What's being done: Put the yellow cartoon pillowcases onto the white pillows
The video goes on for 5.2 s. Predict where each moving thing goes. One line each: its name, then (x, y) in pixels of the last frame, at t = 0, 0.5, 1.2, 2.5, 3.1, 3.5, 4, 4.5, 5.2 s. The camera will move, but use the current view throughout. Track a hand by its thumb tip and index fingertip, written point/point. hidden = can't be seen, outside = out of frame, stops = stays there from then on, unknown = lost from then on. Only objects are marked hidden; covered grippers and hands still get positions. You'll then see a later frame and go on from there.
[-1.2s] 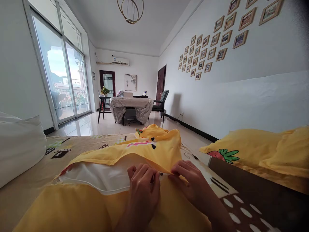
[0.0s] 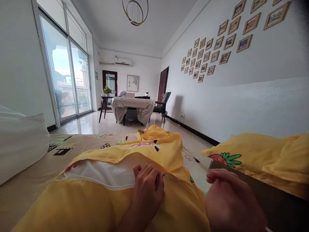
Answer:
pillow in yellow cartoon pillowcase: (123, 184) (123, 183) (123, 184) (131, 185) (139, 196) (128, 199) (124, 188) (122, 193) (121, 196)
left hand: (158, 173)/(162, 182) (158, 173)/(162, 181) (154, 171)/(157, 180) (151, 175)/(154, 182) (139, 191)/(142, 198) (123, 199)/(131, 200) (120, 199)/(129, 191) (110, 197)/(116, 200) (87, 183)/(90, 190)
right hand: (221, 180)/(210, 174) (174, 172)/(170, 172) (170, 175)/(163, 179) (175, 184)/(162, 181) (199, 209)/(180, 208) (171, 210)/(155, 206) (133, 191)/(128, 195) (134, 202)/(122, 203) (138, 194)/(125, 197)

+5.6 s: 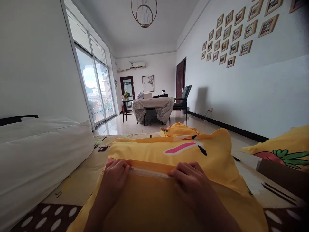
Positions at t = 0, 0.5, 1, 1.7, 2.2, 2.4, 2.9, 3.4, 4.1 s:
pillow in yellow cartoon pillowcase: (167, 180) (162, 181) (194, 174) (178, 177) (179, 178) stops
left hand: (128, 164)/(129, 172) (130, 162)/(132, 167) (136, 176)/(141, 180) (142, 172)/(145, 179) (142, 173)/(145, 179) (141, 170)/(142, 177) (137, 169)/(136, 176) (136, 169)/(136, 176) (124, 170)/(125, 175)
right hand: (181, 177)/(170, 178) (177, 156)/(172, 158) unknown

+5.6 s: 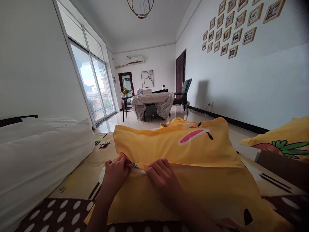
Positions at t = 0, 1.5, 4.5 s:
left hand: (127, 164)/(128, 166) (120, 162)/(119, 167) unknown
right hand: (155, 175)/(150, 179) (161, 157)/(158, 159) unknown

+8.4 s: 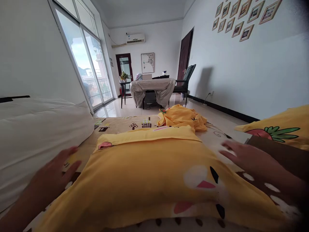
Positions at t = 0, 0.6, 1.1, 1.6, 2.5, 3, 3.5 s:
left hand: (89, 154)/(87, 142) (139, 139)/(139, 137) (116, 144)/(118, 142) (105, 144)/(106, 135) (99, 187)/(98, 170) unknown
right hand: (207, 145)/(208, 141) (157, 138)/(157, 135) (181, 140)/(180, 136) (206, 146)/(205, 139) (210, 180)/(208, 164) unknown

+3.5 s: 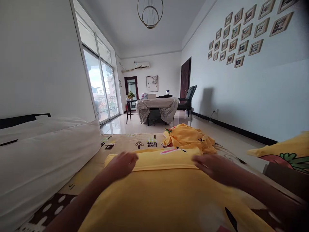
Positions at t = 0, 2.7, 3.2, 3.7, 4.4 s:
pillow in yellow cartoon pillowcase: (162, 190) (165, 136) (171, 176) (168, 183) (168, 183)
right hand: (182, 156)/(184, 160) (241, 112)/(243, 121) (262, 208)/(264, 212) (272, 188)/(259, 174) (163, 149)/(162, 149)

